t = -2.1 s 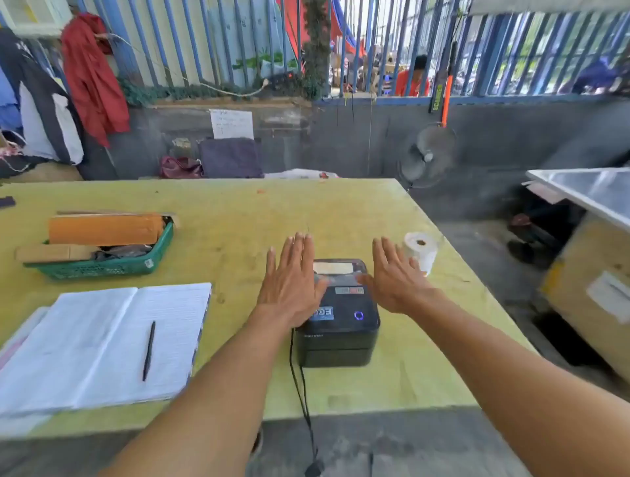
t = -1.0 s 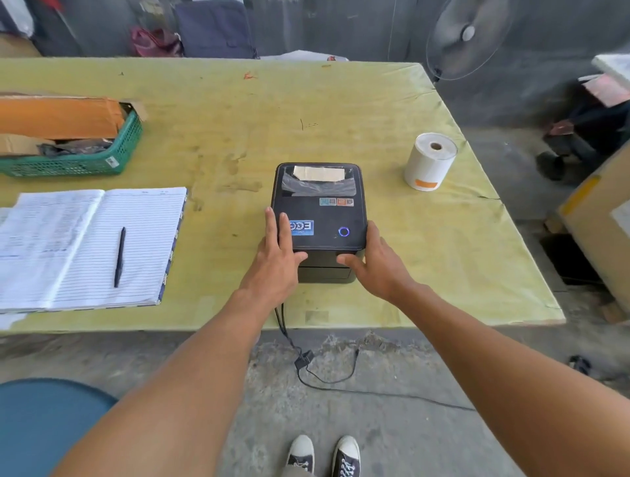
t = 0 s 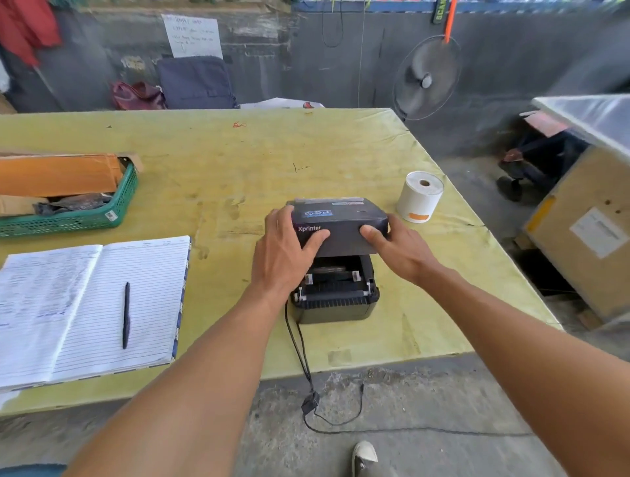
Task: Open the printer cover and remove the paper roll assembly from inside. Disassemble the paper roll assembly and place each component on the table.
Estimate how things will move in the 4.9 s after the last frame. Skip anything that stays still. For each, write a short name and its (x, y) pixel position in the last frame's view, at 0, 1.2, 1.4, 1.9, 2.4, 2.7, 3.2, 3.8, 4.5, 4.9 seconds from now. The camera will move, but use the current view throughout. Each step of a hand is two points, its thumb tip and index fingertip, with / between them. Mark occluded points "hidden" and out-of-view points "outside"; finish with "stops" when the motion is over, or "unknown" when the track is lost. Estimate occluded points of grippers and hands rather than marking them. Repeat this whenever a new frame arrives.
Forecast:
black label printer cover: (338, 216) (326, 163) (327, 164) stops
brown cardboard core tube: hidden (330, 238) (330, 238) (330, 239) (334, 204) (367, 214) (423, 252) (435, 273) (429, 265) (420, 262)
black plastic spindle rod: hidden hidden hidden hidden hidden hidden (423, 253) (433, 276) (442, 260) (468, 294)
flat black roll bracket: hidden (356, 237) (356, 237) (355, 237) (360, 210) (397, 216) (454, 257) (481, 279) (489, 291) (489, 291)
flat black roll bracket: hidden (304, 238) (304, 238) (303, 238) (307, 206) (338, 211) (393, 250) (410, 274) (406, 270) (397, 269)
left hand: (323, 231)/(290, 210) (293, 137)/(297, 168) (290, 139)/(282, 164) (313, 248)/(304, 228) (308, 178)/(316, 196) (366, 206)/(348, 207) (415, 244)/(399, 244) (429, 269)/(413, 269) (424, 263)/(410, 264) (413, 261)/(402, 261)
right hand: (365, 226)/(376, 227) (352, 134)/(350, 158) (368, 136)/(359, 157) (351, 248)/(347, 230) (359, 200)/(355, 210) (395, 205)/(389, 218) (452, 249)/(444, 260) (474, 285)/(488, 285) (466, 257)/(461, 261) (472, 264)/(465, 269)

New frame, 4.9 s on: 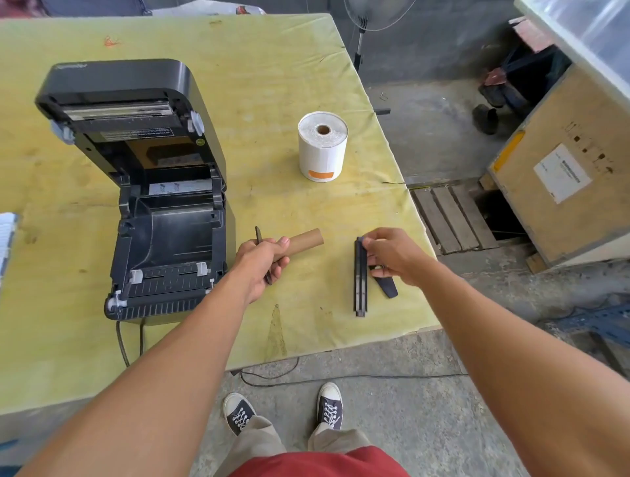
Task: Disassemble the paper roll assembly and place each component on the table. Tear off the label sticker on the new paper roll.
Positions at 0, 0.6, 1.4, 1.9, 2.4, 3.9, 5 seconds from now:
brown cardboard core tube: (295, 244) (293, 246) (312, 226) (311, 278) (313, 279) (292, 285) (292, 285)
black plastic spindle rod: (360, 276) (352, 283) stops
flat black roll bracket: (263, 255) (262, 255) (281, 249) (274, 264) (279, 289) stops
small orange sticker: (321, 174) (321, 174) (321, 174) (321, 174) (321, 174) (323, 176) (341, 131)
left hand: (289, 242)/(277, 242) (288, 242)/(275, 243) (292, 233)/(298, 237) (275, 265)/(279, 259) (279, 285)/(266, 276) (304, 147)/(319, 123) (312, 110)/(312, 125)
right hand: (366, 242)/(361, 246) (350, 245)/(349, 249) (323, 214)/(326, 222) (298, 271)/(317, 261) (302, 271)/(318, 263) (354, 174)/(357, 173) (348, 110)/(351, 125)

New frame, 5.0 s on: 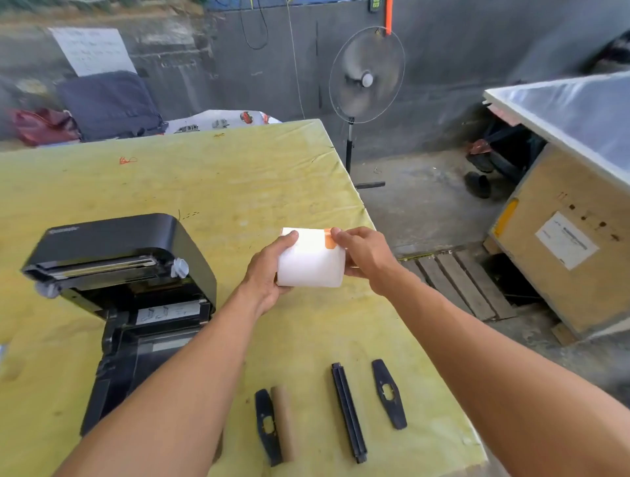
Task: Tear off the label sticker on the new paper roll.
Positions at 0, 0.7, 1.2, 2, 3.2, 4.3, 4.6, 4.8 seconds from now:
white paper roll: (311, 258) (264, 326) (261, 311) (278, 290) (270, 294) (275, 296) (268, 301) (264, 311)
small orange sticker: (331, 239) (282, 313) (273, 297) (294, 261) (331, 299) (339, 318) stops
left hand: (297, 235)/(300, 243) (247, 287)/(254, 295) (246, 275)/(255, 284) (261, 270)/(267, 282) (254, 275)/(258, 285) (257, 276)/(260, 283) (248, 277)/(255, 282) (239, 280)/(254, 282)
right hand: (333, 230)/(339, 239) (289, 307)/(277, 302) (277, 286)/(282, 285) (304, 251)/(302, 262) (339, 287)/(338, 295) (348, 300)/(345, 298) (282, 307)/(289, 300) (282, 302)/(284, 308)

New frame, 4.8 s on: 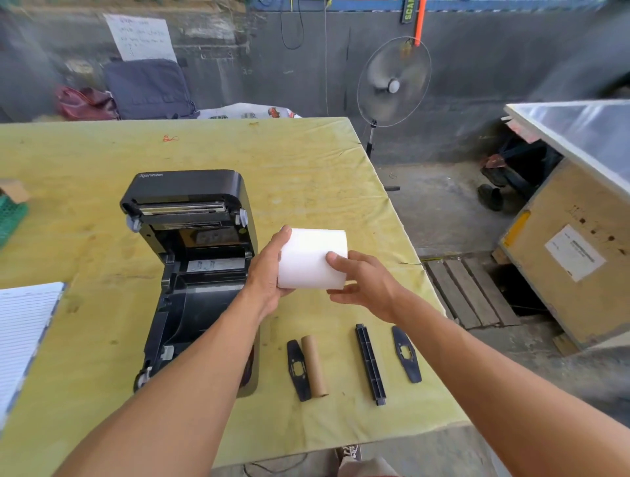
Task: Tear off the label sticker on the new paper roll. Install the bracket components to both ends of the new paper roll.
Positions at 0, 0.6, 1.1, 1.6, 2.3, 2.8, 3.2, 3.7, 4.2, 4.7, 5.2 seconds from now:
black plastic spindle rod: (370, 364) (370, 364) (370, 364) (364, 318) (377, 220) (363, 224) (335, 229) (328, 234) (332, 249) (349, 258) (345, 251)
flat black roll bracket: (406, 352) (406, 352) (406, 352) (406, 352) (406, 352) (406, 352) (406, 352) (406, 352) (406, 352) (409, 356) (400, 260)
white paper roll: (312, 259) (328, 278) (317, 253) (317, 243) (317, 234) (315, 234) (320, 232) (322, 236) (329, 250) (345, 259) (340, 252)
left hand: (292, 231)/(299, 240) (308, 249)/(319, 261) (297, 231)/(301, 243) (296, 219)/(298, 232) (297, 208)/(299, 225) (295, 209)/(294, 225) (300, 205)/(302, 222) (304, 209)/(306, 226) (312, 223)/(310, 240) (329, 234)/(324, 253) (325, 227)/(321, 245)
right hand: (327, 254)/(324, 263) (347, 261)/(340, 276) (361, 307)/(372, 302) (365, 296)/(366, 299) (397, 208)/(401, 208) (379, 210)/(383, 213) (361, 220)/(350, 224) (355, 239)/(349, 230) (395, 293)/(393, 294) (401, 335)/(404, 330) (405, 254)/(392, 243)

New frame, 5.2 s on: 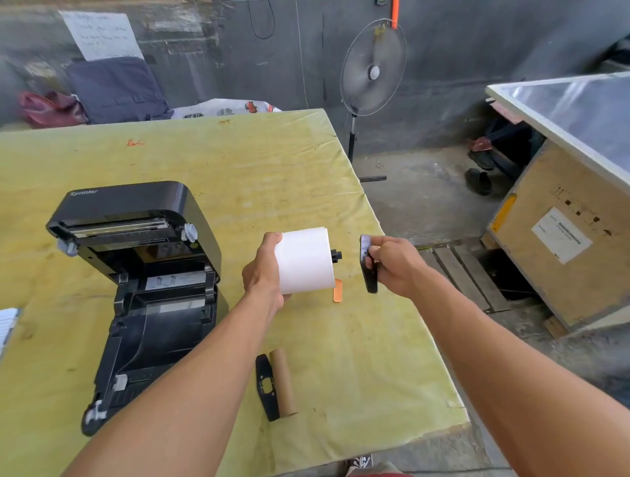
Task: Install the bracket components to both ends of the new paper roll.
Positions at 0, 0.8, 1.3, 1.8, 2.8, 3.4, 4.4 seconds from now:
black plastic spindle rod: (305, 261) (298, 252) (298, 254) (312, 254) (311, 252) (323, 255) (325, 244)
flat black roll bracket: (368, 264) (329, 245) (325, 254) (343, 245) (346, 244) (358, 247) (362, 235)
flat black roll bracket: (267, 387) (267, 387) (267, 387) (267, 387) (266, 386) (267, 390) (280, 250)
white paper roll: (303, 261) (295, 252) (296, 254) (312, 254) (312, 253) (324, 256) (326, 245)
left hand: (284, 235)/(284, 253) (274, 227)/(276, 242) (275, 226)/(276, 243) (289, 227)/(289, 247) (253, 381)/(240, 339) (266, 385)/(238, 341) (278, 250)/(278, 246)
right hand: (374, 256)/(360, 246) (334, 248)/(328, 239) (332, 253)/(325, 247) (320, 228)/(335, 248) (320, 234)/(336, 250) (331, 238)/(346, 255) (335, 226)/(349, 240)

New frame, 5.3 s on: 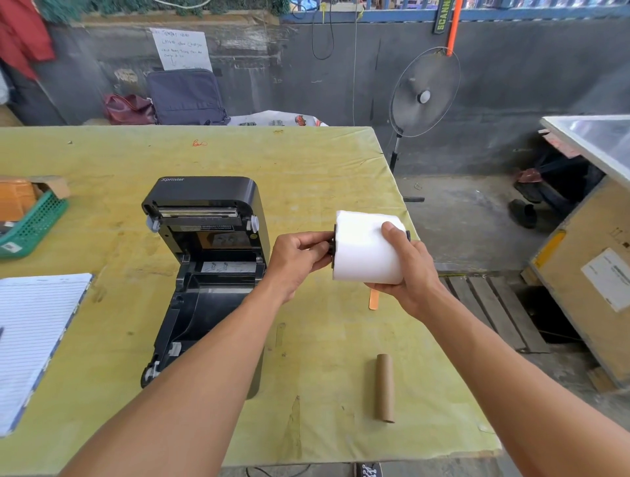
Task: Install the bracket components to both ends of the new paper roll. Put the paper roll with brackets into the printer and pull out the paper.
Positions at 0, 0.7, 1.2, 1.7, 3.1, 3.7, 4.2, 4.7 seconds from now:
black plastic spindle rod: (369, 246) (357, 247) (339, 252) (296, 258) hidden hidden hidden hidden
flat black roll bracket: (408, 240) (394, 240) (376, 244) (329, 251) hidden hidden hidden hidden
flat black roll bracket: (334, 246) (320, 244) hidden hidden hidden hidden hidden hidden
white paper roll: (369, 247) (357, 248) (337, 253) (294, 258) (199, 294) (205, 296) (208, 292) (213, 296)
left hand: (327, 247)/(332, 236) (342, 230)/(346, 245) (310, 219)/(318, 236) (260, 223)/(270, 250) (173, 283)/(182, 283) (178, 294)/(182, 291) (185, 291)/(185, 287) (186, 293)/(185, 290)
right hand: (382, 228)/(386, 245) (371, 226)/(377, 247) (353, 231)/(372, 243) (311, 255)/(328, 244) (213, 290)/(237, 285) (218, 293)/(234, 298) (219, 287)/(235, 309) (220, 298)/(250, 285)

